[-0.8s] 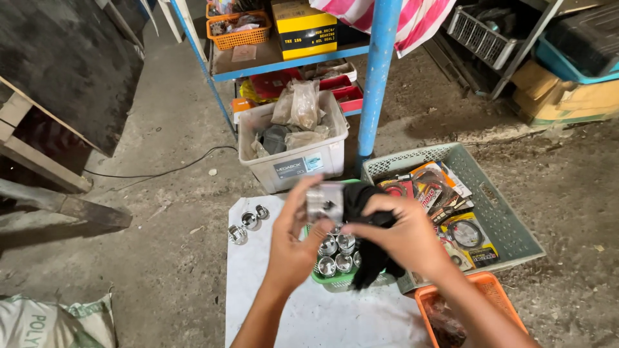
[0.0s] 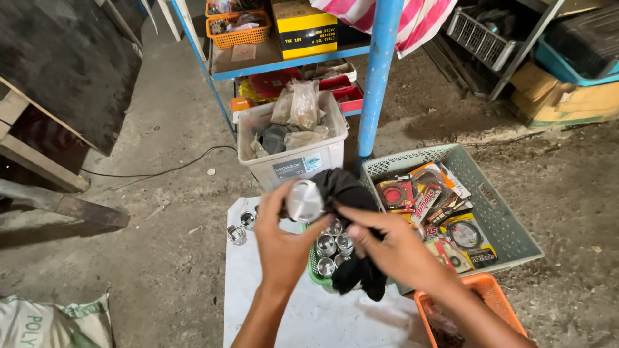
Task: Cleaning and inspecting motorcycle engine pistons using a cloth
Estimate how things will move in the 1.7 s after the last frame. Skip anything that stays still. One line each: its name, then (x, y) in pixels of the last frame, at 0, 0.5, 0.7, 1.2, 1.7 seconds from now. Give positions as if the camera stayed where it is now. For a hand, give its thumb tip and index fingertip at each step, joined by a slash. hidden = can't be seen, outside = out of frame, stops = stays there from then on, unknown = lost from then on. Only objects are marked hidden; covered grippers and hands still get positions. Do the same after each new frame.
silver metal piston: (305, 201) (310, 203) (324, 207) (334, 214) (315, 199)
black cloth: (355, 228) (358, 228) (363, 231) (357, 244) (352, 244)
left hand: (329, 220)/(299, 180) (333, 222)/(302, 179) (335, 233)/(322, 182) (341, 243)/(331, 192) (334, 221)/(301, 178)
right hand: (352, 232)/(334, 207) (338, 240)/(337, 201) (347, 233)/(343, 190) (351, 219)/(343, 191) (339, 228)/(334, 194)

